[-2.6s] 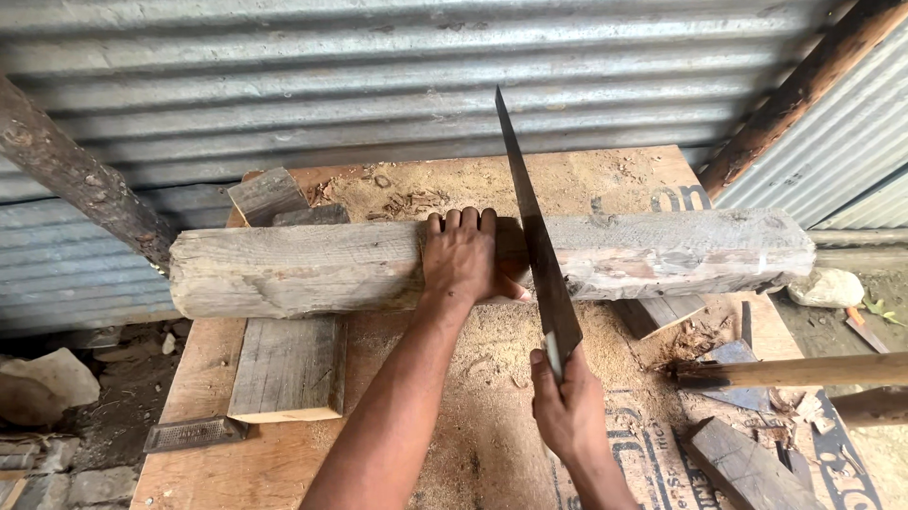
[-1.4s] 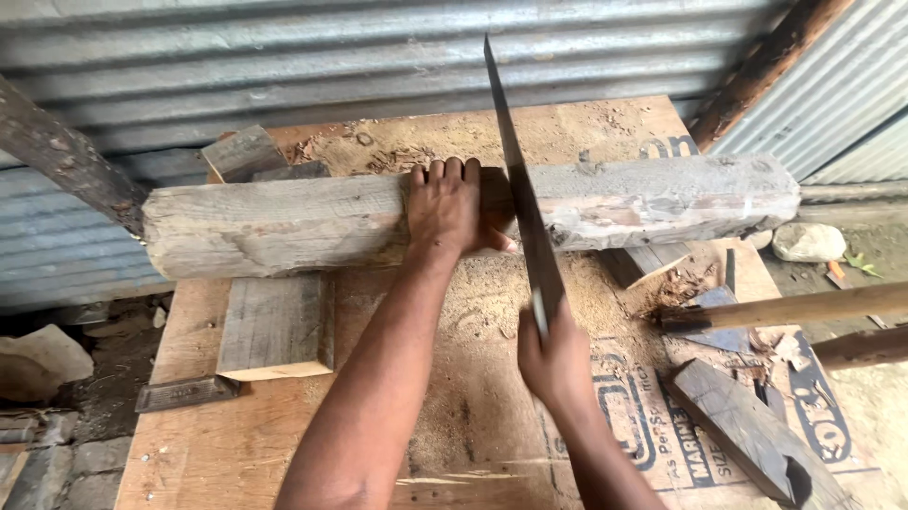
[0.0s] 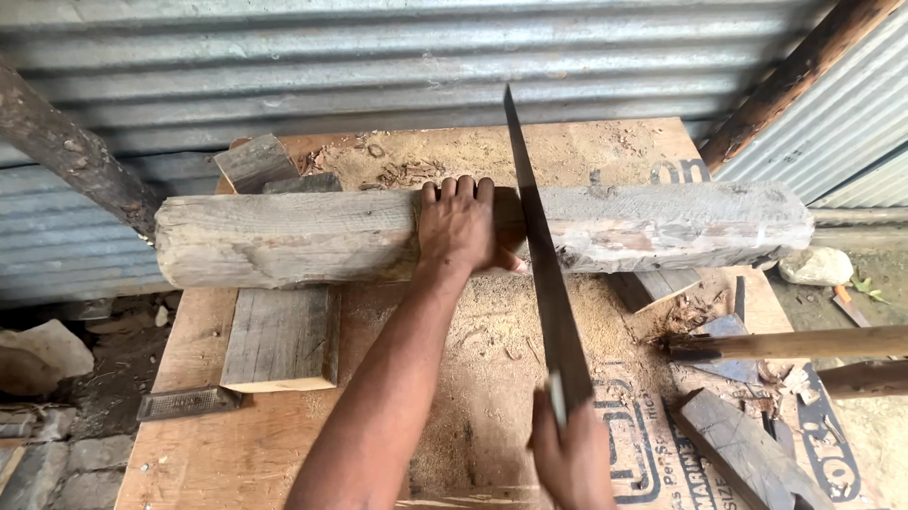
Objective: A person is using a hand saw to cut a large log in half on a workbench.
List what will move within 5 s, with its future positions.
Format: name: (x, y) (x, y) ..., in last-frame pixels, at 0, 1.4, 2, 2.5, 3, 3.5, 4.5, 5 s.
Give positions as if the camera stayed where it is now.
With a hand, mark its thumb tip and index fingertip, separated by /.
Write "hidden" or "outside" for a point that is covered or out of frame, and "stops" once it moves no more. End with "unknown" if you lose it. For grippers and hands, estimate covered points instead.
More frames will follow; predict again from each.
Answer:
hand saw with dark blade: (546, 272) (542, 240) (538, 229) (537, 228) (537, 217) (541, 233) (545, 248) (553, 278)
left hand: (522, 273)/(484, 185) (521, 271)/(485, 188) (525, 275)/(484, 188) (524, 274)/(483, 188) (523, 279)/(484, 187) (523, 272)/(484, 184) (518, 274)/(485, 187) (505, 245)/(491, 177)
right hand: (542, 389)/(538, 411) (536, 357)/(540, 377) (534, 345)/(539, 362) (535, 335)/(542, 333) (533, 322)/(541, 325) (533, 342)/(540, 353) (541, 363)/(558, 343) (552, 407)/(559, 407)

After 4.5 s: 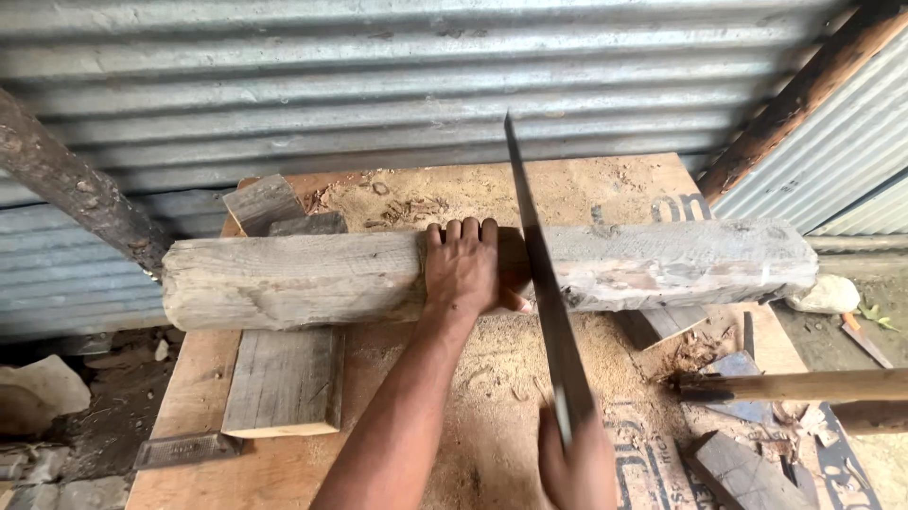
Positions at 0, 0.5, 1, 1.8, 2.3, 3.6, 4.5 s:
hand saw with dark blade: (546, 286) (555, 316) (551, 295) (541, 275) (540, 274) (546, 320) (543, 288)
left hand: (519, 311)/(486, 225) (506, 283)/(491, 216) (490, 235)/(479, 235) (479, 240)/(477, 249) (481, 238)/(479, 235) (492, 236)/(480, 235) (484, 239)/(481, 248)
right hand: (544, 406)/(562, 383) (558, 452)/(565, 451) (555, 419)/(542, 425) (543, 395)/(542, 409) (544, 379)/(546, 386) (548, 447)/(546, 486) (544, 407)/(553, 398)

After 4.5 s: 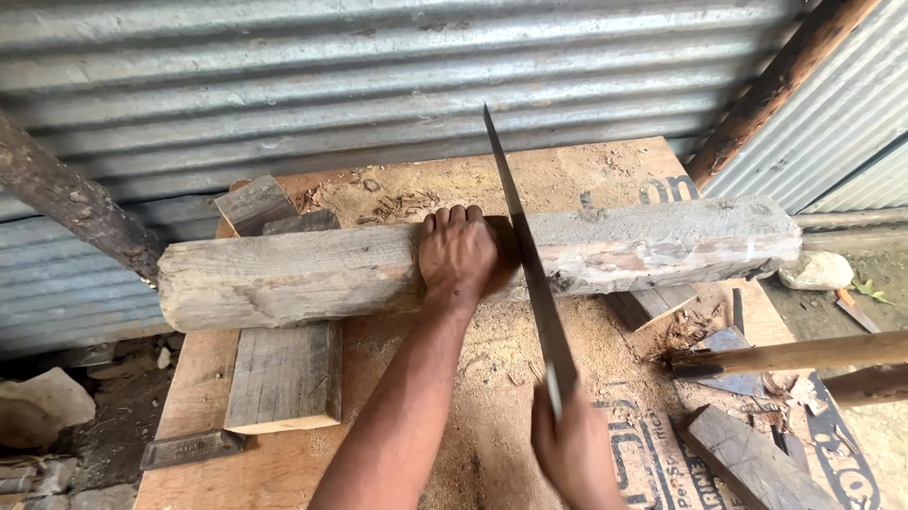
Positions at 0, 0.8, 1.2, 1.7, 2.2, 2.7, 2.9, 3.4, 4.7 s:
hand saw with dark blade: (535, 273) (541, 293) (546, 314) (549, 325) (548, 313) (537, 283) (543, 295) (545, 295) (530, 251)
left hand: (476, 229)/(473, 238) (482, 224)/(472, 219) (487, 223)/(474, 220) (490, 221)/(475, 222) (487, 221)/(473, 219) (479, 225)/(475, 243) (484, 219)/(474, 229) (486, 221)/(473, 223) (475, 223)/(469, 231)
right hand: (540, 389)/(549, 381) (547, 414)/(551, 434) (554, 441)/(567, 486) (555, 453)/(571, 488) (555, 442)/(571, 464) (549, 407)/(556, 432) (555, 414)/(564, 425) (553, 421)/(555, 461) (531, 362)/(534, 380)

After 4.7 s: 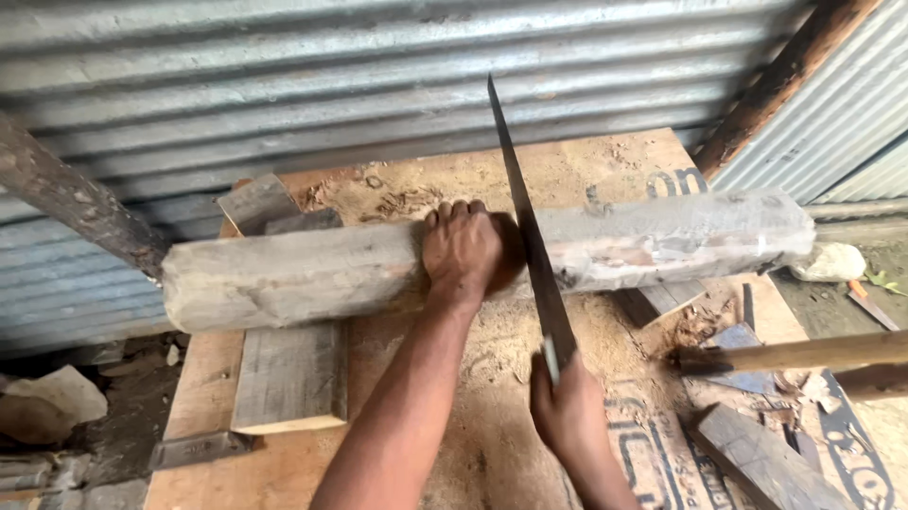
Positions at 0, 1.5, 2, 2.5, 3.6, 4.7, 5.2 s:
hand saw with dark blade: (535, 248) (539, 269) (541, 282) (547, 298) hidden (547, 293) (545, 292)
left hand: (479, 219)/(473, 228) (489, 217)/(476, 224) (489, 216)/(474, 221) (492, 220)/(474, 221) (493, 217)/(477, 223) (496, 218)/(477, 221) (500, 215)/(476, 217)
right hand: (537, 360)/(541, 378) (542, 383)/(546, 392) (543, 402)/(548, 438) (549, 409)/(548, 436) unknown

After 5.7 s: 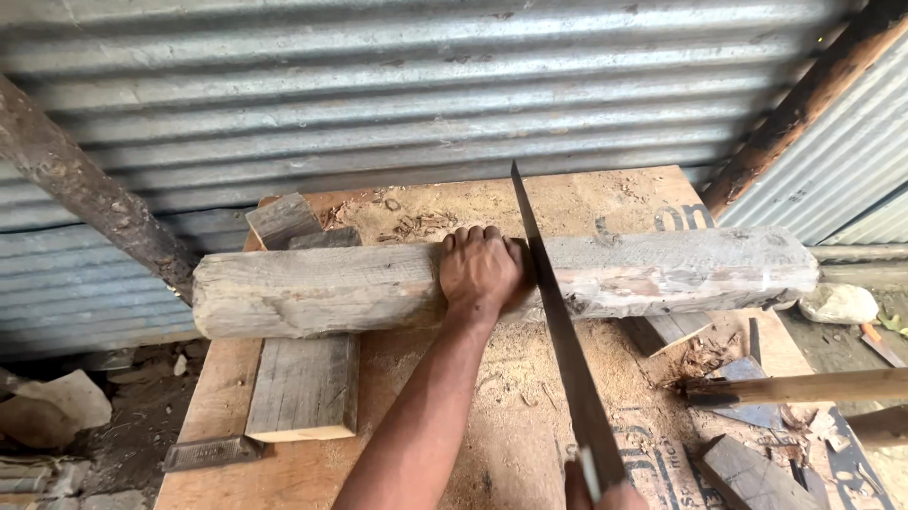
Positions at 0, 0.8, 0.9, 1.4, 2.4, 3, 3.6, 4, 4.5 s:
hand saw with dark blade: (562, 333) (549, 289) (554, 306) (550, 285) (546, 271) (552, 280) (555, 290) (548, 272) (550, 292)
left hand: (514, 242)/(491, 245) (493, 242)/(489, 254) (508, 240)/(493, 248) (501, 241)/(489, 248) (489, 244)/(488, 251) (496, 241)/(490, 254) stops
right hand: (565, 449)/(584, 456) (552, 397)/(566, 376) (559, 425)/(577, 410) (552, 391)/(563, 385) (552, 374)/(565, 353) (556, 389)/(564, 396) (560, 392)/(567, 400) (555, 371)/(563, 367) (560, 396)/(570, 410)

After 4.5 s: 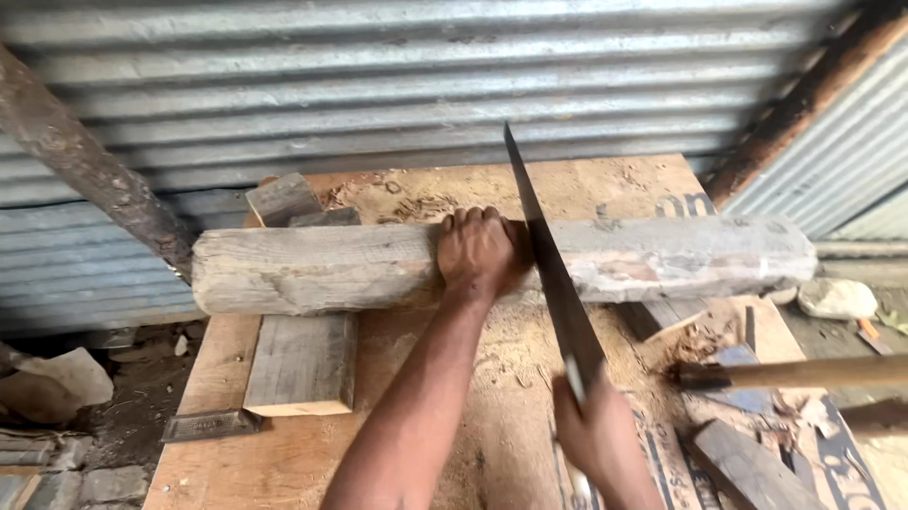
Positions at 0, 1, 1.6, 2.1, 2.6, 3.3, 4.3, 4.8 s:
hand saw with dark blade: (552, 276) (559, 303) (562, 309) (559, 305) (557, 297) (553, 285) (556, 289) (556, 308)
right hand: (558, 378)/(568, 393) (559, 415)/(574, 443) (562, 426)/(580, 441) (559, 418)/(569, 445) unknown

